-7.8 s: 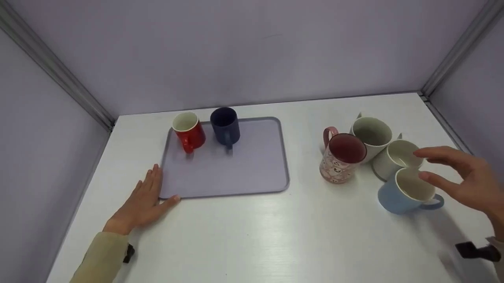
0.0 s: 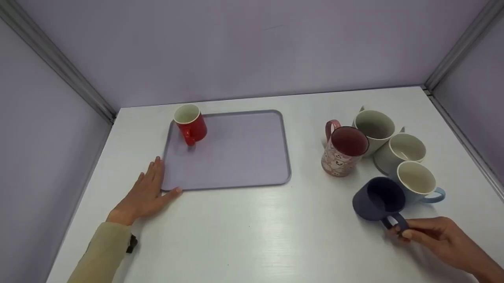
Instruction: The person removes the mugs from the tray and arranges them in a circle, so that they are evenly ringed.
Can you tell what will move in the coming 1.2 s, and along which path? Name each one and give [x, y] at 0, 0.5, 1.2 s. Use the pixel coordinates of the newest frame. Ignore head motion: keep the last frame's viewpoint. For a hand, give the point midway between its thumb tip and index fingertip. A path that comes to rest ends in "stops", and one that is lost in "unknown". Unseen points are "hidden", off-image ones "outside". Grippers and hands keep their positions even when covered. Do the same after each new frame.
right hand: [397, 227] [403, 226] [403, 201]

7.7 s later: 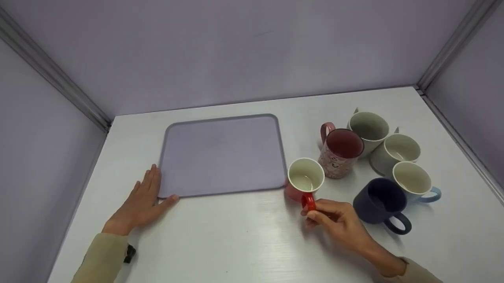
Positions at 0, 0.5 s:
red mug with white interior: [305, 180] [324, 184]
right hand: [306, 212] [322, 214]

